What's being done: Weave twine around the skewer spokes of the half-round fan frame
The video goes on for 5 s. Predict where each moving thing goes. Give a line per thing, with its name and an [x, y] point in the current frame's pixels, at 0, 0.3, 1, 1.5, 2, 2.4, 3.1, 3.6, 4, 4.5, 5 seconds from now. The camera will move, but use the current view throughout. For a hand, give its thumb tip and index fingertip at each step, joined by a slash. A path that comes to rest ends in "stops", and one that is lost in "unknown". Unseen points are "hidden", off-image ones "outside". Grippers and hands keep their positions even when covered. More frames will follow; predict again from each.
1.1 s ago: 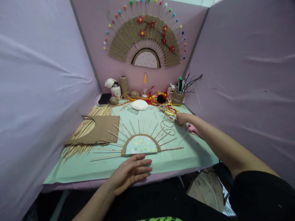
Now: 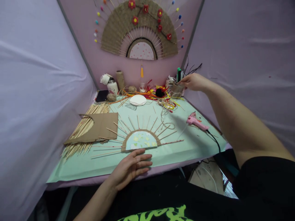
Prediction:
half-round fan frame with skewer spokes: [141, 140] [141, 140] [141, 140] [141, 140] [141, 140] [141, 140] [141, 140] [142, 139] [148, 140] [156, 147] [153, 147]
red pen: hidden hidden hidden hidden hidden [153, 111] [176, 104] [201, 121] [203, 123] [181, 134] [168, 142]
loose length of jute twine: [168, 117] [170, 116] [172, 113] [168, 118] stops
left hand: [142, 157]/[145, 150] [143, 159]/[147, 154] [133, 136]/[132, 135] [139, 145]/[138, 143] [143, 151]/[144, 151] [145, 153]/[146, 154] [136, 152]/[138, 150] [133, 150]/[132, 141] [137, 150]/[138, 142] [129, 150]/[130, 140] [106, 138]/[109, 129]
right hand: [180, 83]/[179, 84] [202, 62]/[197, 66] [152, 127]/[150, 124] [163, 105]/[163, 104] unknown

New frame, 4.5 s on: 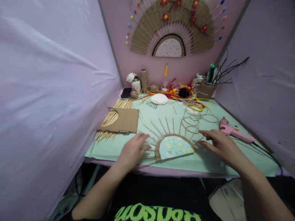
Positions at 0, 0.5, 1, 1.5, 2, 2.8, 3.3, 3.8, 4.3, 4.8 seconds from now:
half-round fan frame with skewer spokes: [175, 147] [172, 147] [172, 147] [172, 147] [172, 146] [172, 146] [171, 146] [164, 139] [161, 134] [158, 136]
brown cardboard offcut: [124, 120] [124, 118] [123, 106] [145, 91] [146, 84] [160, 97] [158, 100] stops
red pen: [207, 139] [189, 145] [187, 147] [187, 148] [187, 147] [187, 146] [187, 147] [179, 143] [175, 139] [171, 140]
clear plastic ruler: hidden hidden hidden hidden hidden hidden hidden hidden [144, 109] [157, 113]
left hand: [147, 145]/[149, 136] [128, 130]/[130, 122] [122, 107]/[123, 105] [147, 96]/[149, 95] [151, 81]/[152, 82] [160, 96]/[163, 95] [136, 114]/[139, 116] [124, 111]/[126, 113] [147, 108]/[150, 107] [161, 115]/[159, 113]
right hand: [200, 140]/[196, 132] [185, 157]/[178, 141] [183, 153]/[178, 141] [184, 153]/[178, 141] [183, 153]/[178, 141] [184, 153]/[178, 140] [183, 152]/[178, 140] [175, 146]/[171, 136] [171, 143]/[171, 133] [168, 145]/[168, 134]

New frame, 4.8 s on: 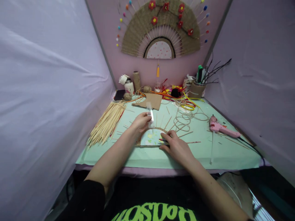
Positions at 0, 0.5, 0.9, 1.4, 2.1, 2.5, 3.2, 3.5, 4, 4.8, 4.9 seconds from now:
red pen: [165, 141] [165, 141] [165, 141] [167, 137] [212, 70] [164, 108] [162, 107] [166, 108] [171, 105] [152, 110] [150, 109]
clear plastic ruler: [150, 114] [150, 116] [150, 116] [150, 116] [150, 116] [150, 117] [150, 116] [150, 115] [151, 114] [144, 106] [144, 105]
left hand: [154, 116]/[152, 114] [153, 118]/[151, 113] [151, 119]/[150, 113] [151, 119]/[149, 114] [150, 119]/[148, 114] [151, 120]/[148, 115] [151, 120]/[148, 114] [151, 119]/[149, 113] [152, 115]/[156, 109] [154, 112]/[153, 113] [152, 111]/[150, 113]
right hand: [162, 146]/[161, 135] [162, 146]/[162, 135] [162, 146]/[162, 135] [164, 139]/[164, 131] [223, 48]/[187, 69] [159, 107]/[159, 108] [158, 110]/[161, 105] [163, 107]/[166, 105] [170, 101]/[173, 101] [154, 113]/[158, 113] [155, 111]/[158, 112]

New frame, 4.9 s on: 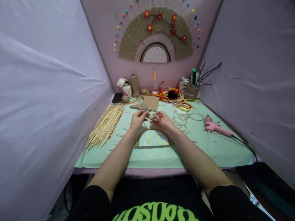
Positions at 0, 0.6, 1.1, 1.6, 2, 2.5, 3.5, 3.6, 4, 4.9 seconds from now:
red pen: [147, 110] [165, 111] [161, 113] [160, 113] [158, 117] [156, 120] [160, 114] [160, 115] [159, 117] [158, 118]
clear plastic ruler: [142, 107] [147, 111] [149, 119] stops
left hand: [149, 112]/[148, 114] [151, 115]/[149, 118] [151, 121]/[149, 120] [150, 122]/[149, 123] [150, 123]/[149, 124] [149, 122]/[150, 125] [147, 122]/[145, 124] stops
right hand: [153, 113]/[156, 114] [157, 110]/[156, 112] [154, 114]/[154, 117] [154, 113]/[153, 117] [153, 115]/[150, 114] [152, 118]/[149, 118] [155, 115]/[153, 119] [155, 116]/[153, 119] [155, 118]/[152, 121] [154, 119]/[151, 122]

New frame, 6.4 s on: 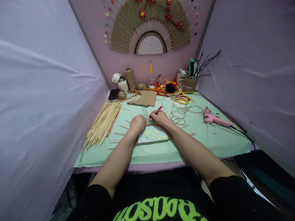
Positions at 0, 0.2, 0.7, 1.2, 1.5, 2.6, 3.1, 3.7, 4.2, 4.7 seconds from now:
red pen: [156, 113] [156, 112] [156, 111] [156, 112] [156, 112] [161, 107] [157, 111] stops
right hand: [151, 114]/[149, 118] [152, 113]/[150, 117] [152, 114]/[151, 117] [152, 114]/[151, 117] [152, 114]/[151, 117] [155, 107]/[153, 108] [154, 110]/[151, 114] [153, 112]/[151, 116] stops

